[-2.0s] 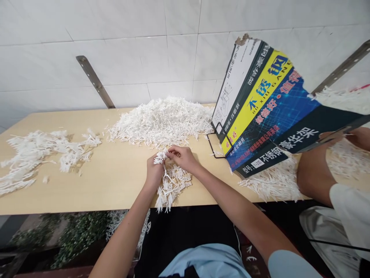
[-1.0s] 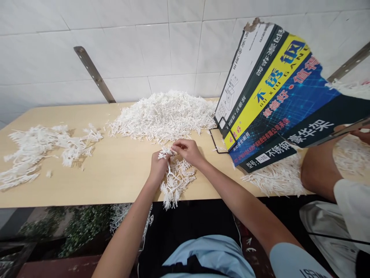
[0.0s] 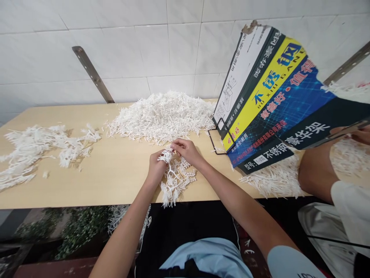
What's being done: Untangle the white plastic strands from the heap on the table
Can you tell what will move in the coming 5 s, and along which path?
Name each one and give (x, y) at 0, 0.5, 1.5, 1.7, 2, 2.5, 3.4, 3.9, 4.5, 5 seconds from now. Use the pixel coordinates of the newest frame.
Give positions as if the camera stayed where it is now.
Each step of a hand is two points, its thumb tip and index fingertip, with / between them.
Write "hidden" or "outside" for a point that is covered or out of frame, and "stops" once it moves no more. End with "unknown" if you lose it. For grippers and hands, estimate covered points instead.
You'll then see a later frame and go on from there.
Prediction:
left hand: (168, 159)/(169, 160) (169, 161)/(174, 159) (170, 162)/(176, 160) (168, 163)/(173, 163) (169, 160)/(169, 163) (172, 154)/(167, 163) (168, 149)/(168, 156) (166, 149)/(165, 153) (169, 150)/(169, 152) (170, 149)/(168, 154)
right hand: (171, 144)/(172, 148) (181, 135)/(181, 142) (175, 142)/(179, 147) (189, 130)/(192, 138) (178, 138)/(175, 133) (170, 148)/(169, 149) (172, 143)/(174, 147) (168, 152)/(169, 149) (172, 144)/(175, 150) (169, 150)/(173, 156)

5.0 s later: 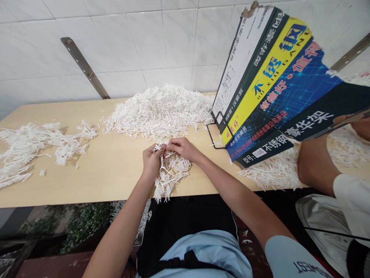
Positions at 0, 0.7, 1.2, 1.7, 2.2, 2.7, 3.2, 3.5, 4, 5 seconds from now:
branched bunch of white plastic strands: (170, 170) (166, 169) (169, 171) (169, 170) (167, 174) (169, 174) stops
left hand: (167, 145)/(165, 150) (162, 142)/(162, 149) (165, 145)/(164, 151) (165, 144)/(164, 151) (167, 149)/(164, 156) (170, 147)/(165, 156) (169, 148)/(166, 158) (171, 147)/(169, 156) (171, 153)/(167, 160) (170, 150)/(165, 158)
right hand: (166, 146)/(170, 152) (166, 140)/(166, 138) (170, 138)/(172, 143) (168, 139)/(165, 134) (179, 128)/(179, 136) (167, 142)/(166, 143) unknown

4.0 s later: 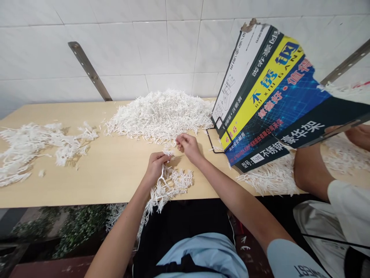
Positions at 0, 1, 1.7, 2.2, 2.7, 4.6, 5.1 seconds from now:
branched bunch of white plastic strands: (169, 182) (170, 180) (170, 181) (170, 179) (172, 182) (167, 181) (161, 186)
left hand: (171, 156)/(167, 164) (171, 154)/(166, 162) (172, 153)/(170, 162) (169, 152)/(166, 162) (174, 152)/(169, 161) (169, 150)/(169, 160) (150, 154)/(157, 155)
right hand: (177, 135)/(177, 139) (167, 148)/(168, 150) (169, 150)/(170, 152) (177, 136)/(178, 141) (167, 144)/(169, 151) (178, 133)/(179, 136) (165, 181)/(162, 173)

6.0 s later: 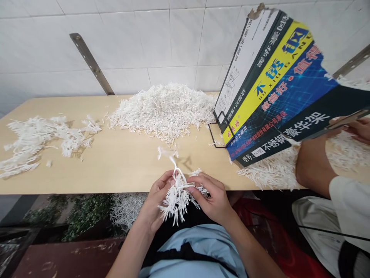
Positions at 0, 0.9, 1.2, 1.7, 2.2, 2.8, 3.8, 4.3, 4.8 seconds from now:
branched bunch of white plastic strands: (179, 192) (174, 194) (174, 191) (185, 188) (187, 202) (165, 208) (168, 192) (164, 205) (174, 216)
left hand: (176, 177)/(176, 170) (169, 178)/(171, 175) (169, 178)/(169, 180) (159, 180)/(160, 189) (157, 175)/(157, 179) (144, 170)/(146, 174) (148, 183)/(150, 183) (147, 186)/(150, 194) (165, 207)/(165, 216)
right hand: (191, 187)/(187, 183) (193, 191)/(193, 191) (189, 192)/(183, 182) (209, 180)/(205, 187) unknown

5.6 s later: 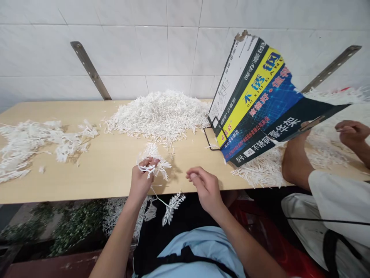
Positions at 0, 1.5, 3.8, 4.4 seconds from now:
branched bunch of white plastic strands: (158, 174) (169, 173) (167, 175) (165, 173)
left hand: (159, 161)/(157, 165) (164, 164)/(167, 167) (162, 162)/(165, 163) (161, 161)/(165, 161)
right hand: (191, 174)/(186, 176) (172, 147)/(173, 153) unknown

